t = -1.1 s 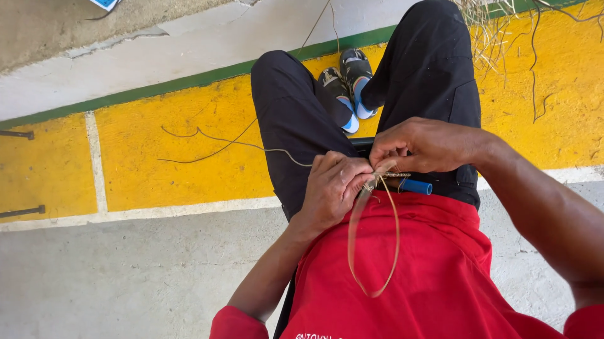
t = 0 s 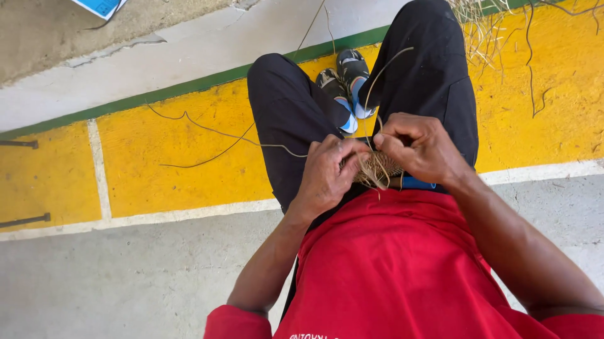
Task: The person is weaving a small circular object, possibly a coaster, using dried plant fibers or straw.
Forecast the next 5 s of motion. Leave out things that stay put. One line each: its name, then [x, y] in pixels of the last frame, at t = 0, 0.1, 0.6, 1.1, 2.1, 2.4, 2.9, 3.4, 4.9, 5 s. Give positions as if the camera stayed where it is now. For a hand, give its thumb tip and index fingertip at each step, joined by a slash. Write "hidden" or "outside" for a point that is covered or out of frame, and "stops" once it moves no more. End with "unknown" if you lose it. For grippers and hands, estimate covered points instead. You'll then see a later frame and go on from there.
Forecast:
small round woven straw coaster: [377, 168] [377, 172] [382, 168] [381, 167] [381, 162] [381, 167] [367, 189] [371, 186] [372, 167] [370, 166]
long pale straw weaving strand: [373, 89] [388, 193] [381, 228] [427, 128] [313, 90] [329, 127] [341, 241] [352, 233] hidden hidden
left hand: [367, 160]/[369, 152] [363, 160]/[369, 144] [368, 161]/[378, 150] [370, 159]/[380, 148] [365, 159]/[377, 150] [365, 165]/[368, 144] [352, 198]/[348, 189] [354, 183]/[348, 178] [364, 149]/[369, 143] [363, 148]/[369, 142]
right hand: [381, 139]/[388, 147] [382, 149]/[387, 149] [368, 115]/[373, 117] [375, 132]/[378, 136] [348, 90]/[367, 93] [367, 110]/[374, 110] [393, 197]/[382, 186] [397, 186]/[384, 178] unknown

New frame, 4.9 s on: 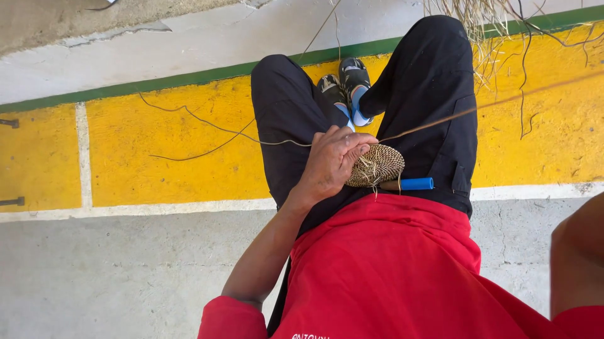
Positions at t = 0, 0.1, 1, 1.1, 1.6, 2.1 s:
small round woven straw coaster: [375, 165] [373, 164] [376, 164] [375, 165] [373, 169] [383, 178]
long pale straw weaving strand: hidden hidden [405, 43] [379, 53] [340, 70] [403, 255]
left hand: [368, 146]/[374, 141] [368, 145]/[373, 139] [369, 149]/[366, 147] [368, 149]/[365, 147] [369, 154]/[368, 151] [372, 181]/[367, 173]

